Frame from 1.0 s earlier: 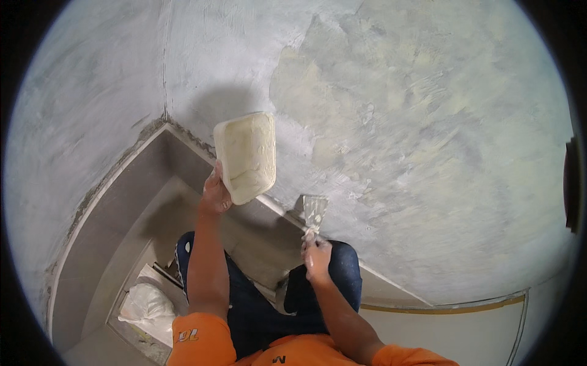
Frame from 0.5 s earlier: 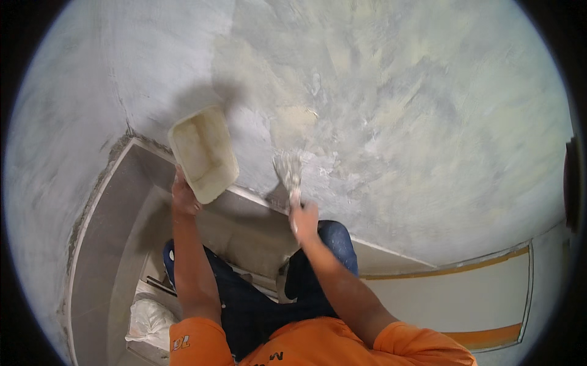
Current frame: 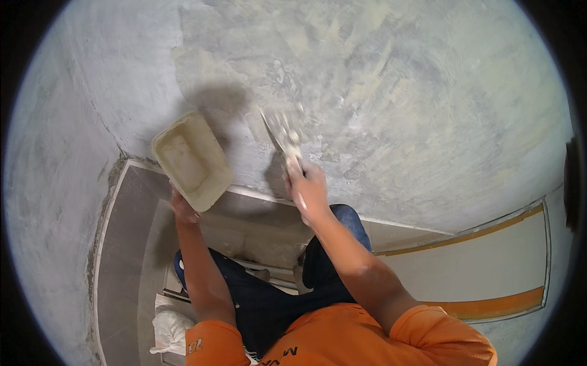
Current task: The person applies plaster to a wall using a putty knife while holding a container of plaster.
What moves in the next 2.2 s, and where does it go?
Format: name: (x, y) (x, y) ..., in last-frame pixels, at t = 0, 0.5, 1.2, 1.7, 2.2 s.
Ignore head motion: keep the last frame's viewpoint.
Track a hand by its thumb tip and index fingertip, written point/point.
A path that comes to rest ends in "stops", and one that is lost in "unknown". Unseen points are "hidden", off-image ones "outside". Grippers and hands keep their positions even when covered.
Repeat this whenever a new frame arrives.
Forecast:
cream plastic plaster tub: (193, 162) (207, 166) (217, 171) (204, 181) (158, 252)
plaster-covered putty knife: (291, 150) (323, 155) (320, 164) (297, 189) (194, 270)
left hand: (171, 181)/(185, 165) (182, 188)/(203, 170) (201, 199)/(216, 174) (192, 216)/(204, 184) (161, 287)/(166, 261)
right hand: (290, 161)/(287, 180) (322, 169)/(317, 188) (317, 177)/(314, 195) (302, 214)/(301, 207) (225, 272)/(207, 251)

